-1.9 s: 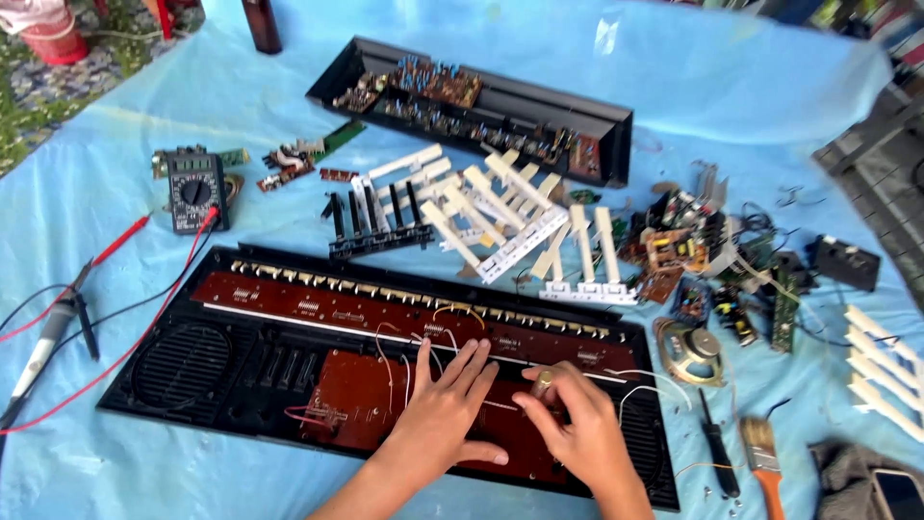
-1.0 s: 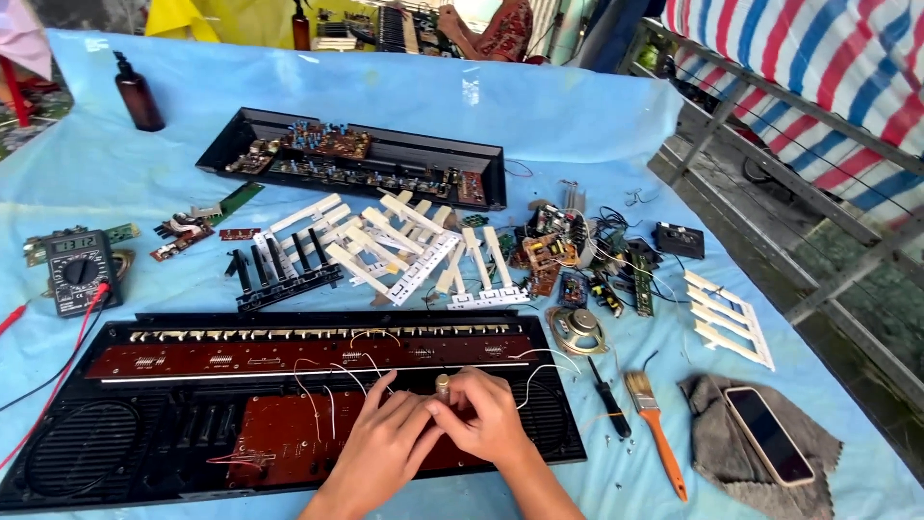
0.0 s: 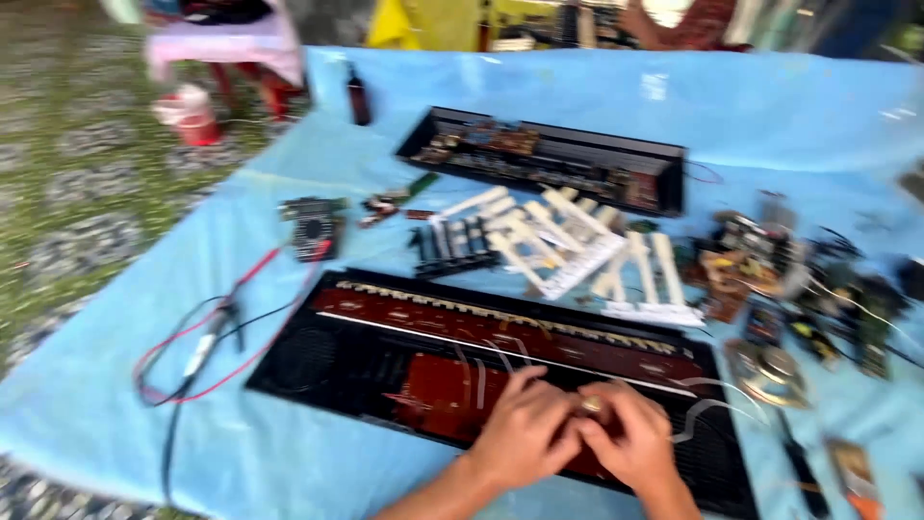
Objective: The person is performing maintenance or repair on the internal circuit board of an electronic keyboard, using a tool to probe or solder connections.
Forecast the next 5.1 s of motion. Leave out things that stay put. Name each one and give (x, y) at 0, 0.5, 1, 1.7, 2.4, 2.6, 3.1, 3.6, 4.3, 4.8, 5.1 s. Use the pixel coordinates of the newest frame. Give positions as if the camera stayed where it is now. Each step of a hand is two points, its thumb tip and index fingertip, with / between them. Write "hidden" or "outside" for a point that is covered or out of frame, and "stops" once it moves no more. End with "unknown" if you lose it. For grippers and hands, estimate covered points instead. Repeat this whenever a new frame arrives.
clear-handled tester screwdriver with brass cap: (589, 407) (602, 393) (595, 406) (587, 409) stops
right hand: (582, 423)/(585, 396) (586, 410)/(595, 405) outside/(922, 454) outside outside outside outside outside outside stops

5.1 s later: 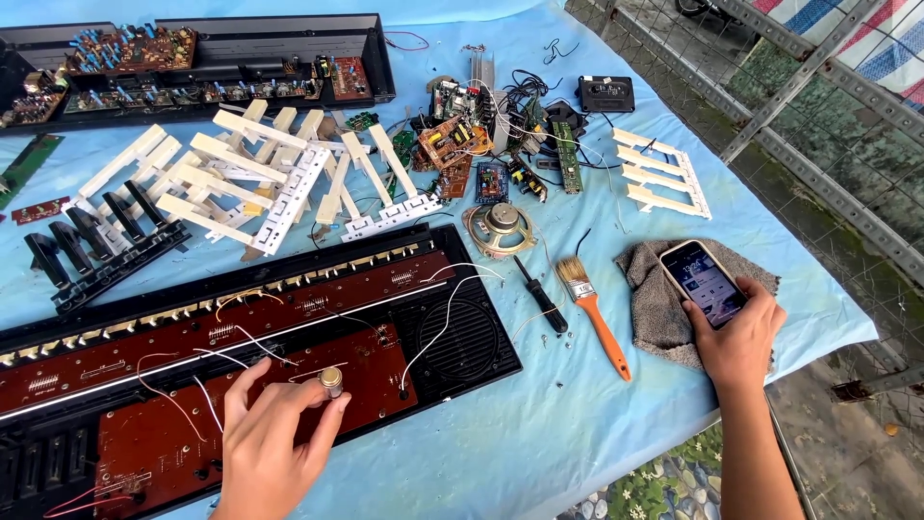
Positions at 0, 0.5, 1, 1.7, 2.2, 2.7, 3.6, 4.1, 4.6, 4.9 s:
clear-handled tester screwdriver with brass cap: (332, 381) (332, 382) (332, 382) (332, 382) (331, 381) (332, 381) (333, 382) (313, 376) (286, 360) (357, 299)
smartphone in a pale case: (705, 285) (704, 285) (705, 285) (705, 285) (701, 286) (700, 287) (702, 289) (649, 302) (649, 302) hidden
left hand: (343, 398)/(323, 395) (343, 399)/(323, 396) (342, 398)/(323, 395) (343, 397)/(323, 397) (343, 398)/(323, 395) (343, 397)/(322, 396) (341, 398)/(322, 395) (313, 394)/(310, 376) (272, 378)/(277, 355) (322, 404)/(259, 335)
right hand: (685, 309)/(744, 285) (686, 310)/(744, 287) (687, 309)/(743, 287) (687, 309)/(743, 287) (689, 304)/(733, 292) (691, 303)/(711, 298) (695, 300)/(741, 283) (444, 409)/(450, 363) (267, 371)/(253, 344) (368, 283)/(392, 244)

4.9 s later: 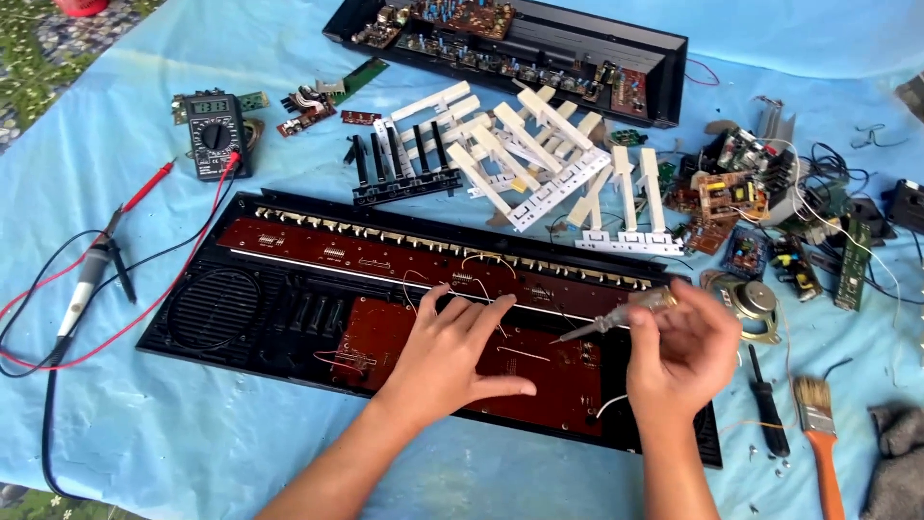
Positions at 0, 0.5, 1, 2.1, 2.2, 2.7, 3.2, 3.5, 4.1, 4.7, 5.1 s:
clear-handled tester screwdriver with brass cap: (618, 316) (559, 329) (549, 328) (570, 315) (567, 318) (572, 317) (571, 318) (569, 324) (573, 323) (563, 319) (568, 337)
left hand: (535, 389)/(509, 300) (533, 389)/(508, 306) (525, 380)/(510, 312) (519, 376)/(505, 350) (519, 376)/(507, 344) (519, 376)/(507, 343) (518, 379)/(502, 362) (519, 382)/(503, 363) (517, 379)/(509, 351) (511, 371)/(504, 342) (513, 371)/(506, 343)
right hand: (639, 308)/(683, 284) (556, 338)/(574, 317) (552, 339)/(556, 311) (579, 324)/(590, 296) (575, 326)/(584, 298) (583, 324)/(591, 297) (579, 325)/(587, 299) (577, 328)/(587, 298) (560, 335)/(594, 295) (551, 333)/(564, 300) (538, 345)/(571, 344)

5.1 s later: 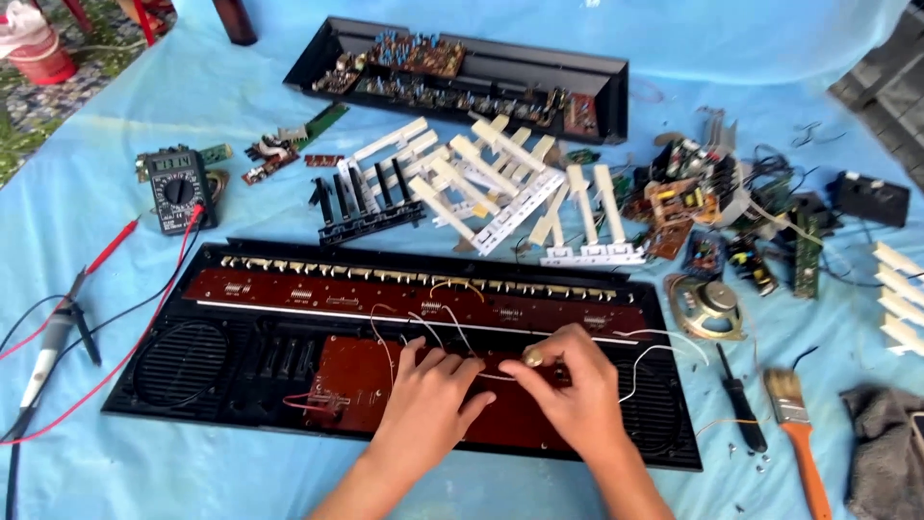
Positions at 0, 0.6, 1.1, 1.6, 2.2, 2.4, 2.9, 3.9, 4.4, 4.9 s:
clear-handled tester screwdriver with brass cap: (533, 358) (581, 332) (570, 335) (568, 337) (552, 343) (560, 345) (564, 351) (554, 352) (558, 350) (558, 340)
right hand: (505, 369)/(536, 365) (573, 333)/(599, 305) (559, 335)/(581, 306) (561, 336)/(591, 312) (557, 344)/(564, 319) (548, 348)/(567, 329) (536, 358)/(566, 350) (525, 361)/(561, 363) (529, 357)/(562, 368) (537, 342)/(542, 336)

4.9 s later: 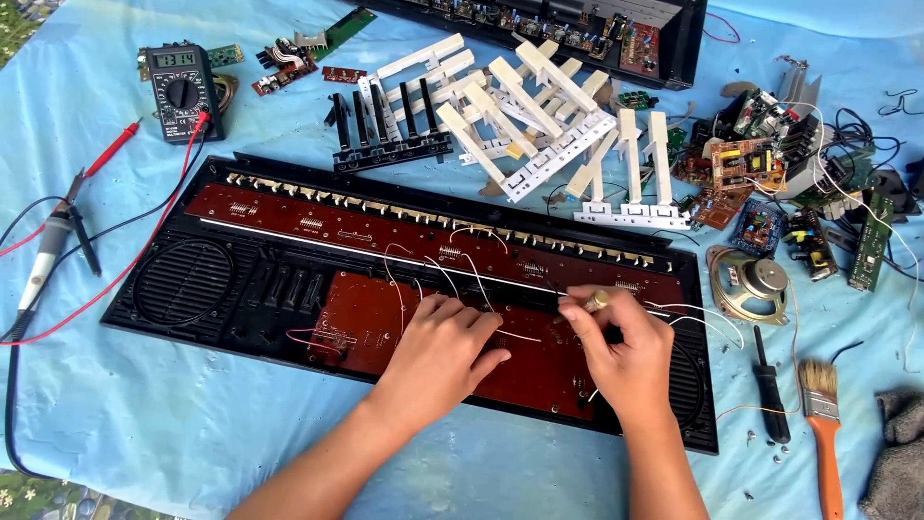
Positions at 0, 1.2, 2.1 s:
right hand: (568, 303)/(573, 297) (604, 302)/(595, 267) (563, 311)/(590, 311)

